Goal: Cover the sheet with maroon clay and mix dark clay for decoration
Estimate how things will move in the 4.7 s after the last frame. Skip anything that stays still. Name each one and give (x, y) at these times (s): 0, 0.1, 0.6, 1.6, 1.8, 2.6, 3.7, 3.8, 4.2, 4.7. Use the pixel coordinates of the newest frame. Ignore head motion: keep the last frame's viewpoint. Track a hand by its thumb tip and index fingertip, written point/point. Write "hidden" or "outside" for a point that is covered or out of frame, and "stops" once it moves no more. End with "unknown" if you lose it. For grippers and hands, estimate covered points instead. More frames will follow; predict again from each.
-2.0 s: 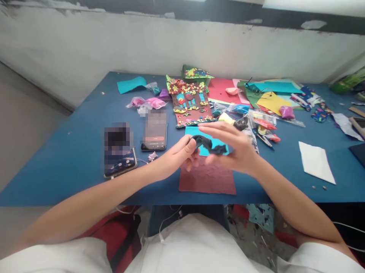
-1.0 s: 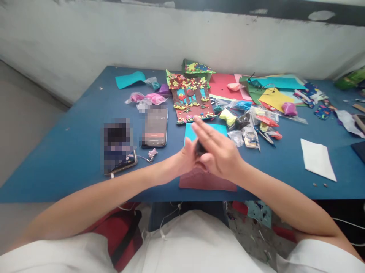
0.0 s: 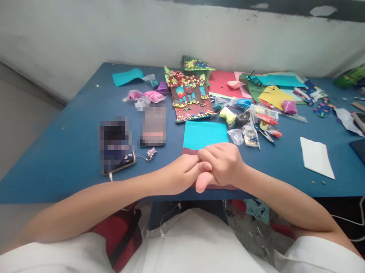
dark clay lump: (210, 156) (209, 158) (211, 155) (215, 148) (215, 149) (216, 154) (204, 144) (207, 136) (201, 148) (206, 138)
left hand: (218, 164)/(207, 180) (215, 159)/(205, 174) (220, 162)/(207, 175) (214, 148)/(205, 167) (225, 159)/(217, 163) (218, 155)/(201, 175) (210, 144)/(193, 162) (208, 140)/(190, 159) (207, 147)/(209, 151) (206, 142)/(196, 158)
right hand: (190, 193)/(202, 164) (205, 170)/(222, 158) (202, 180)/(188, 156) (245, 143)/(234, 145) (209, 189)/(193, 152) (234, 161)/(231, 148) (205, 145)/(204, 146) (213, 131)/(213, 134) (201, 158)/(193, 125) (212, 133)/(210, 134)

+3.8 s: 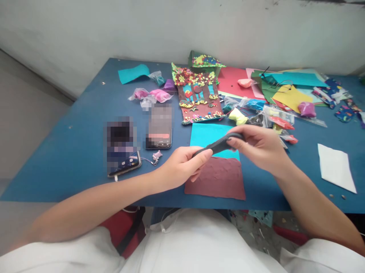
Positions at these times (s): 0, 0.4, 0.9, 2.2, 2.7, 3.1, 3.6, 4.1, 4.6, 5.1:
dark clay lump: (218, 145) (211, 159) (216, 146) (211, 145) (210, 152) (219, 140) (213, 152) (213, 154) (223, 142) (212, 157)
left hand: (220, 151)/(198, 168) (220, 162)/(219, 160) (217, 151)/(204, 167) (213, 145)/(204, 143) (210, 152)/(210, 151) (210, 148)/(203, 144) (228, 159)/(211, 154) (227, 157)/(209, 156) (213, 140)/(212, 145) (230, 164)/(215, 169)
right hand: (224, 139)/(224, 141) (210, 169)/(204, 132) (223, 140)/(220, 141) (210, 156)/(207, 144) (212, 150)/(214, 155) (239, 123)/(231, 131) (205, 164)/(200, 127) (212, 151)/(210, 153) (237, 141)/(218, 124) (211, 166)/(202, 154)

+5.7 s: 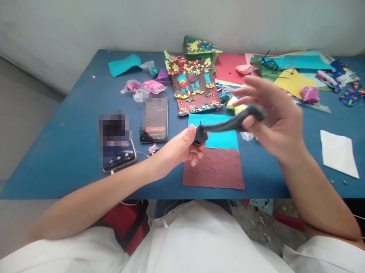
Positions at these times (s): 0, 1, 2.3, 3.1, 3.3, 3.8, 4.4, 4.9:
dark clay lump: (226, 125) (209, 154) (216, 130) (218, 128) (216, 158) (202, 158) (208, 146) (204, 159)
left hand: (203, 121)/(203, 142) (229, 160)/(205, 173) (207, 122)/(200, 157) (209, 120)/(198, 156) (216, 146)/(216, 157) (221, 154)/(205, 164) (215, 148)/(197, 162) (224, 166)/(209, 182)
right hand: (235, 118)/(239, 82) (202, 161)/(189, 148) (245, 118)/(228, 107) (235, 121)/(227, 110) (200, 185)/(189, 128) (191, 193)/(189, 119) (226, 137)/(223, 147) (199, 171)/(176, 141)

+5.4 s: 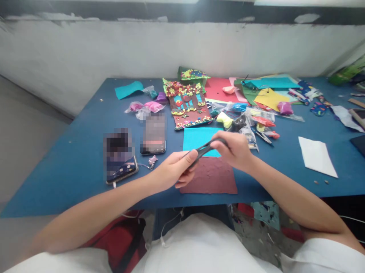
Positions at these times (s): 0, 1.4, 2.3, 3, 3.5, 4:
dark clay lump: (203, 150) (196, 160) (190, 152) (169, 166) (157, 174) (192, 153)
left hand: (205, 150)/(190, 170) (212, 162)/(197, 174) (202, 151)/(203, 146) (194, 145)/(189, 150) (182, 130)/(162, 170) (200, 149)/(200, 143)
right hand: (212, 144)/(212, 148) (196, 185)/(193, 129) (201, 182)/(199, 130) (212, 174)/(204, 158) (210, 179)/(205, 165) (210, 179)/(208, 170)

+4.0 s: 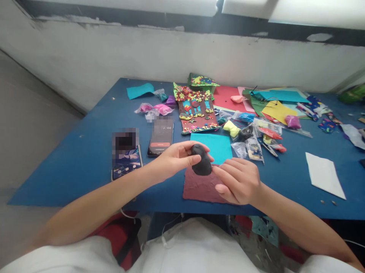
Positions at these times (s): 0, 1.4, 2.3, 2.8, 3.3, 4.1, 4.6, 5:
dark clay lump: (201, 161) (164, 158) hidden hidden (185, 160) (180, 154) (177, 150) (164, 163)
plastic bag of purple clay: (171, 101) (161, 80) (204, 143) (203, 150) (198, 161) (195, 159) (202, 151) (201, 150)
left hand: (210, 158)/(208, 152) (185, 130)/(181, 152) (199, 140)/(190, 153) (206, 161)/(195, 169) (201, 157)/(191, 171) (212, 175)/(205, 140) (206, 154)/(201, 141) (186, 121)/(176, 149)
right hand: (217, 189)/(213, 179) (166, 81)/(165, 87) (215, 146)/(219, 154) (204, 161)/(214, 171) (202, 161)/(212, 170) (210, 155)/(213, 163) (217, 145)/(224, 153) (219, 144)/(225, 152)

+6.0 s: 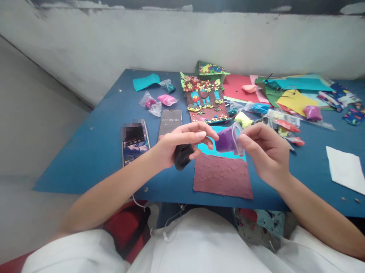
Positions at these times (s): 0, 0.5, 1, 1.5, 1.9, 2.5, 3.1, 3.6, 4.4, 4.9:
dark clay lump: (182, 156) hidden hidden hidden hidden (200, 151) (205, 147) (202, 167) hidden hidden
plastic bag of purple clay: (229, 140) (213, 148) (213, 148) (211, 156) (214, 155) (203, 130) (203, 128) (211, 132) (221, 157) (217, 142)
purple clay piece: hidden hidden hidden hidden (230, 153) (237, 140) (207, 153) (205, 160) hidden hidden
left hand: (209, 135)/(211, 137) (218, 156)/(226, 133) (212, 148)/(217, 149) (211, 153)/(215, 153) (212, 156)/(215, 152) (204, 136)/(205, 132) (206, 132)/(208, 131) (219, 136)/(215, 131) (220, 163)/(221, 161) (219, 151)/(212, 155)
right hand: (239, 136)/(243, 148) (224, 150)/(228, 155) (222, 153)/(221, 147) (220, 158)/(214, 157) (222, 160)/(220, 157) (232, 144)/(227, 150) (211, 151)/(216, 144) (200, 172)/(218, 175) (228, 154)/(227, 158) (265, 121)/(265, 128)

